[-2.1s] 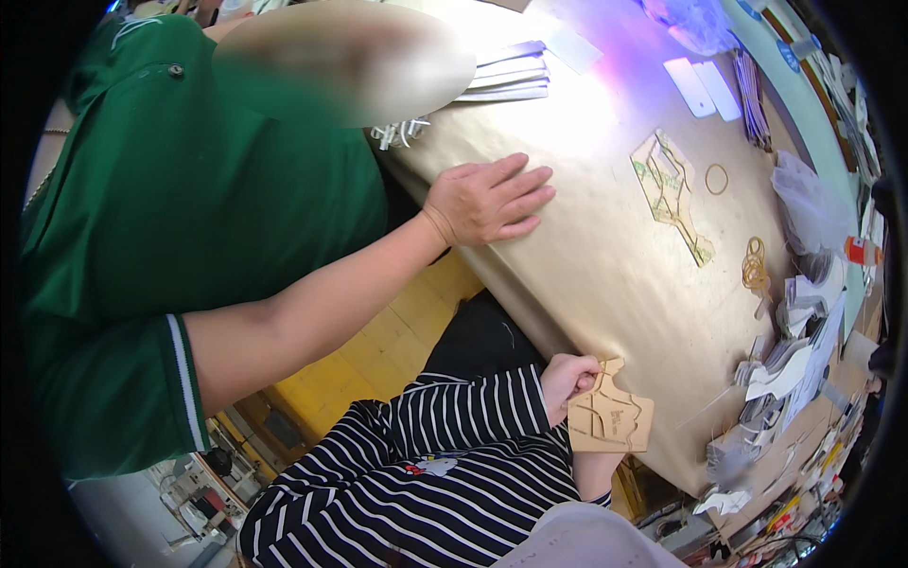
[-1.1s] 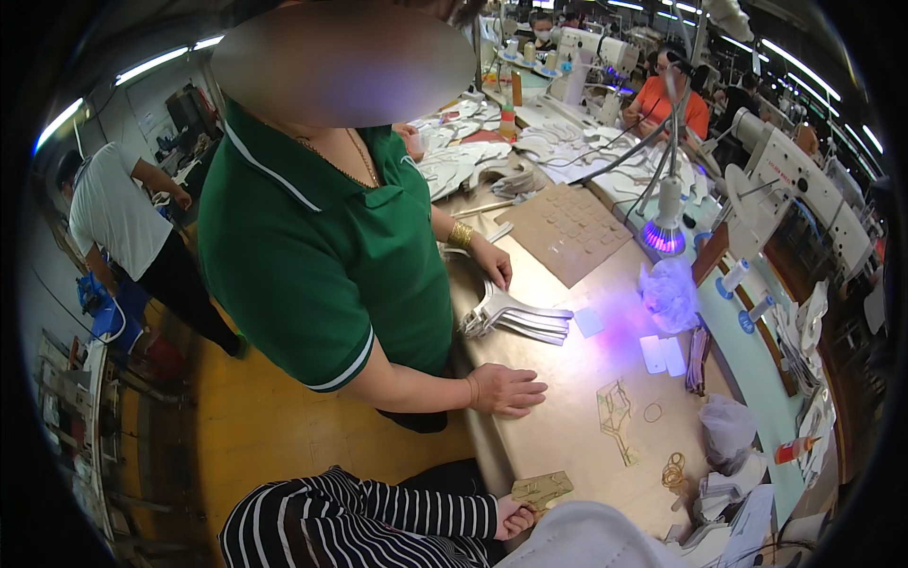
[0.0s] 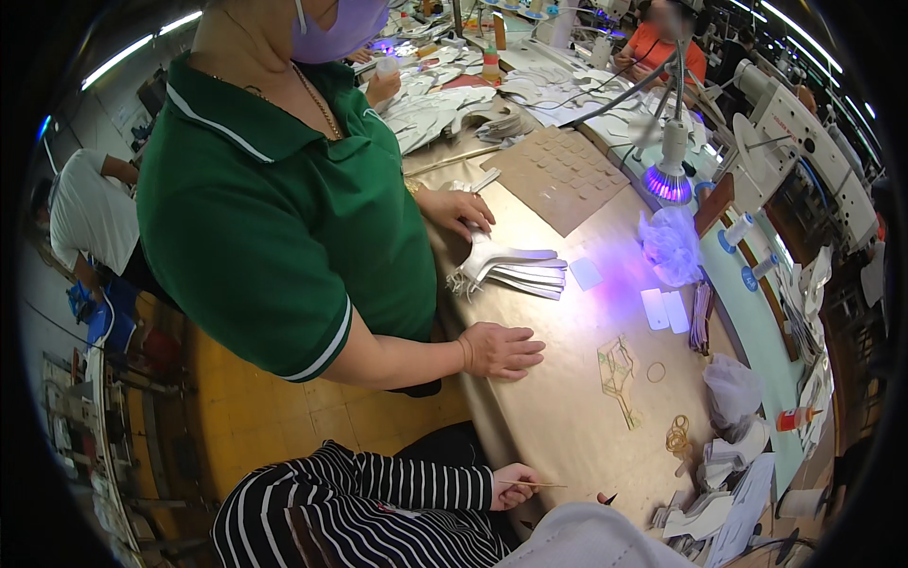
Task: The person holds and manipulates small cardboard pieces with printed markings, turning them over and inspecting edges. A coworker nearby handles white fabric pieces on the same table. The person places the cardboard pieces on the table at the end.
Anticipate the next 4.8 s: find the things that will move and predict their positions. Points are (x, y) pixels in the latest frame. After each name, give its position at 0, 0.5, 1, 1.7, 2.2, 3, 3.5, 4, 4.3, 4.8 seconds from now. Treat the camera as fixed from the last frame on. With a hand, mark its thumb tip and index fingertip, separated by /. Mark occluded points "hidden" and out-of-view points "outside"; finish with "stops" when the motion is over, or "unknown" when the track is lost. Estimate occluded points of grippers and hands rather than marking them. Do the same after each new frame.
tan slotted cardboard template: (541, 484) (529, 504) (521, 536) (527, 545) (522, 540) (530, 534) stops
purple thread snips: (609, 500) (554, 530) hidden hidden hidden hidden hidden hidden hidden hidden
right hand: (720, 394)/(716, 394) (553, 523)/(551, 521) (513, 518)/(525, 510) (511, 517)/(522, 509) (508, 512)/(518, 505) (504, 512)/(512, 506) (506, 507)/(508, 500) (500, 517)/(504, 506) (501, 516)/(506, 507) (531, 532)/(537, 524)

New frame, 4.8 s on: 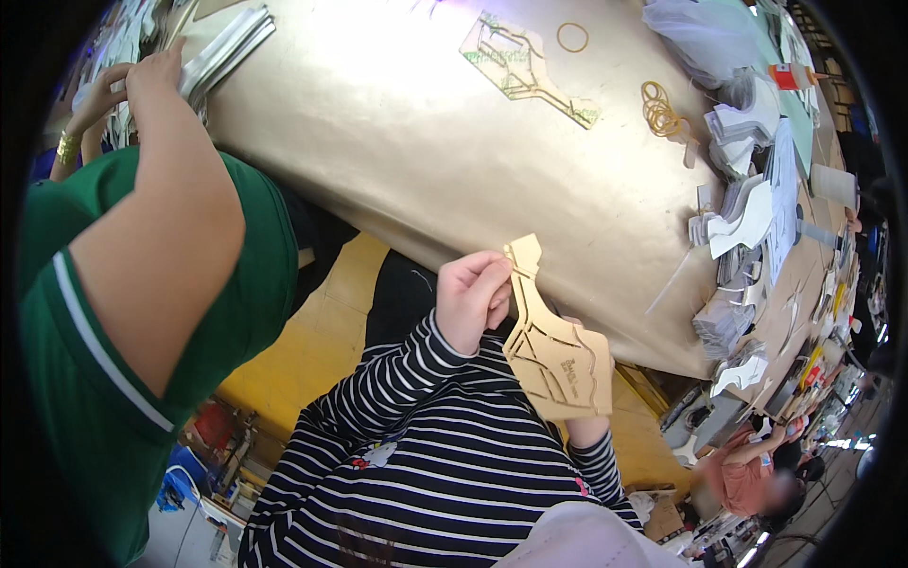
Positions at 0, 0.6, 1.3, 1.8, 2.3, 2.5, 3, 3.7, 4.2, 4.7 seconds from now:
tan slotted cardboard template: (552, 349) (565, 340) (572, 354) (574, 311) (556, 261) (549, 277) (504, 238) (463, 225) (621, 221) (667, 268)
purple thread snips: hidden (605, 300) (629, 299) (665, 264) (606, 276) (642, 272) (616, 275) (549, 281) (581, 317) hidden
left hand: (507, 261)/(521, 277) (558, 292)/(553, 290) (565, 276)/(560, 286) (562, 268)/(554, 266) (545, 257)/(535, 240) (537, 276)/(543, 260) (558, 284)/(560, 268) (516, 272)/(510, 263) (555, 258)/(563, 259) (577, 275)/(585, 279)
right hand: (553, 334)/(554, 319) (584, 286)/(589, 273) (612, 284)/(602, 277) (656, 274)/(652, 256) (600, 267)/(594, 265) (622, 261)/(620, 251) (607, 267)/(596, 273) (555, 297)/(556, 288) (582, 310)/(568, 303) (581, 323)/(567, 306)

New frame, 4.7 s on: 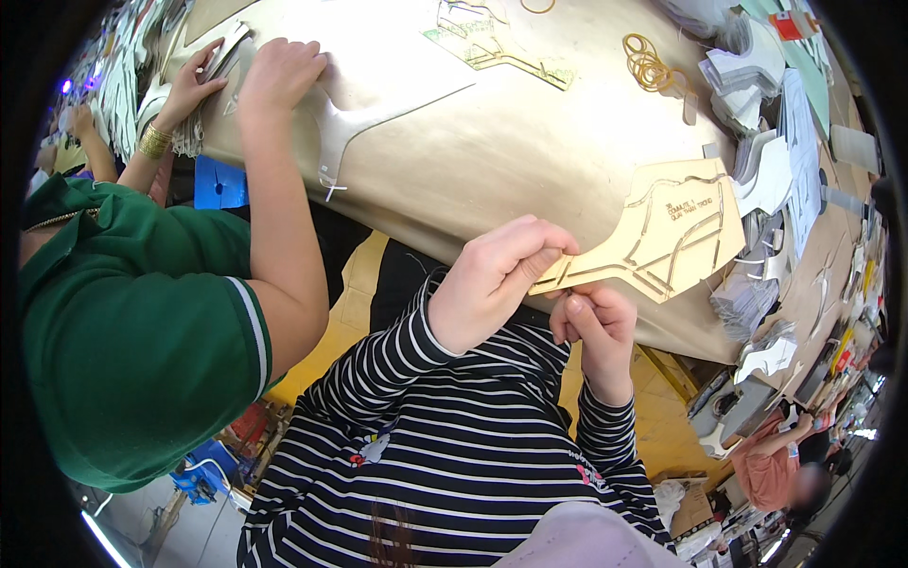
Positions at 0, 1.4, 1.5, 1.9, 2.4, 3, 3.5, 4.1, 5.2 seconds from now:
tan slotted cardboard template: (661, 234) (682, 280) (674, 257) (685, 295) (686, 283) (685, 287) (698, 278) (700, 294) (692, 259)
left hand: (554, 247)/(567, 251) (579, 214)/(579, 252) (572, 218)/(568, 252) (579, 237)/(578, 262) (559, 218)/(576, 265) (566, 228)/(572, 273) (566, 231)/(578, 280) (570, 231)/(574, 280) (557, 220)/(574, 261)
right hand: (569, 300)/(553, 282) (570, 292)/(568, 271) (569, 294)/(568, 273) (568, 300)/(565, 278) (553, 314)/(552, 279) (550, 319)/(552, 284) (566, 303)/(566, 267) (562, 312)/(560, 288) (567, 290)/(562, 262)

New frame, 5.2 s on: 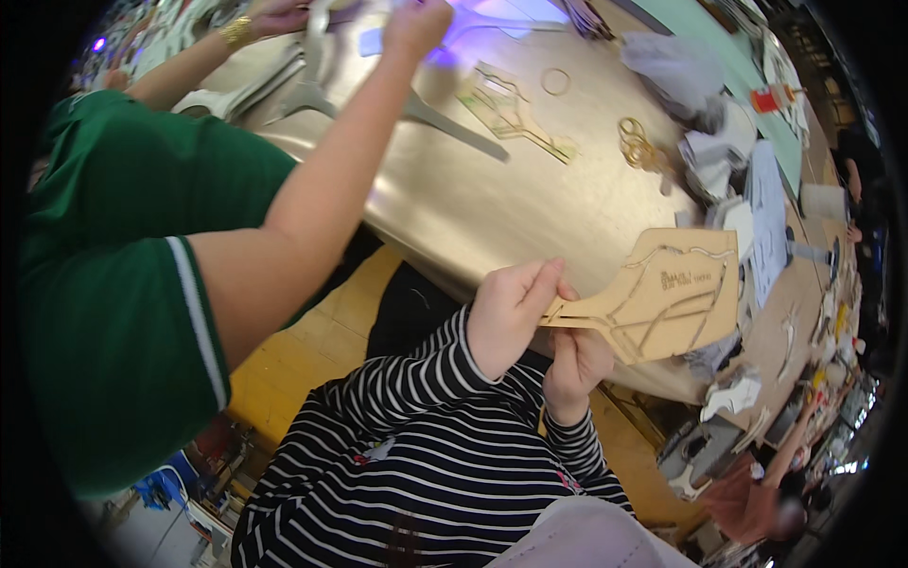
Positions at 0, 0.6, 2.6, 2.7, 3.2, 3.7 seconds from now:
tan slotted cardboard template: (658, 297) (666, 298) (676, 325) (659, 282) (577, 174) (591, 222)
purple thread snips: hidden hidden hidden (584, 325) (569, 317) (553, 309)
left hand: (556, 264)/(565, 299) (569, 264)/(572, 297) (568, 276)/(557, 311) (552, 250)/(545, 294) (569, 275)/(534, 289) (553, 255)/(552, 287)
right hand: (557, 323)/(555, 299) (561, 320)/(566, 291) (575, 330)/(591, 290) (580, 326)/(594, 287) (578, 320)/(587, 273) (555, 317)/(561, 272)

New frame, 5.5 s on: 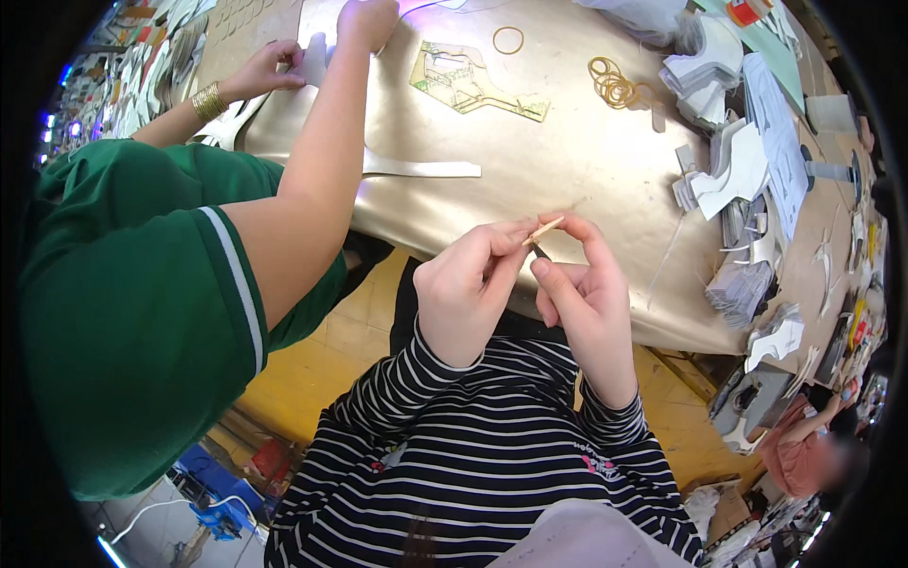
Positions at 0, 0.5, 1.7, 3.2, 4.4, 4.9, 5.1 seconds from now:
tan slotted cardboard template: (548, 226) (542, 215) (571, 205) (580, 207) (609, 225) (606, 200) (624, 223)
purple thread snips: (542, 257) hidden hidden hidden hidden (582, 291) (571, 300)
left hand: (519, 243)/(511, 240) (534, 263)/(529, 260) (562, 283)/(564, 267) (570, 299)/(569, 279) (553, 249)/(566, 262) (558, 236)/(565, 262) (566, 243)/(567, 276)
right hand: (539, 264)/(542, 224) (552, 267)/(553, 229) (587, 286)/(593, 245) (600, 290)/(613, 247) (579, 317)/(559, 288) (569, 298)/(563, 290) (566, 303)/(562, 310)

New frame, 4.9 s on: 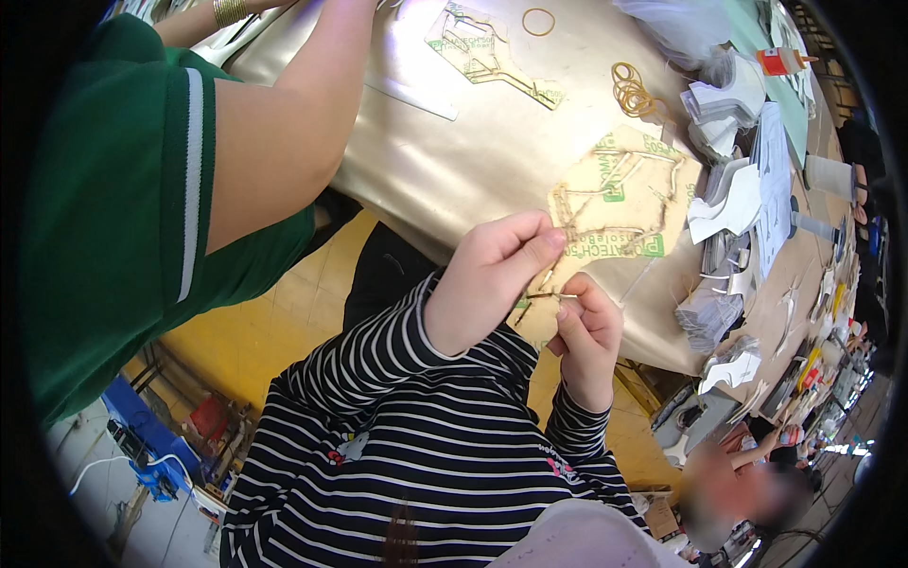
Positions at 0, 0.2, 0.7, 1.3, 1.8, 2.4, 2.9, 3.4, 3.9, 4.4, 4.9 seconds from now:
tan slotted cardboard template: (613, 210) (626, 237) (579, 172) (616, 222) (574, 250) (556, 242) (568, 225) (556, 246) (575, 240) (588, 233) (606, 243)
purple thread snips: (566, 297) (553, 304) (608, 293) (573, 273) (550, 269) (524, 278) hidden hidden hidden hidden hidden
left hand: (557, 237)/(558, 264) (564, 245)/(557, 280) (544, 225)/(529, 242) (527, 244)/(529, 223) (525, 259)/(530, 241) (503, 270)/(507, 256) (527, 289)/(539, 273) (518, 233)/(536, 268) (551, 250)/(570, 266) (551, 234)/(567, 275) (574, 256)/(570, 294)
right hand: (551, 302)/(546, 291) (547, 306)/(541, 313) (597, 288)/(577, 259) (565, 277)/(551, 264) (545, 275)/(531, 269) (528, 287)/(508, 282) (548, 284)/(533, 281) (556, 297)/(538, 292) (537, 319)/(534, 311) (529, 329)/(532, 320) (541, 337)/(538, 332)

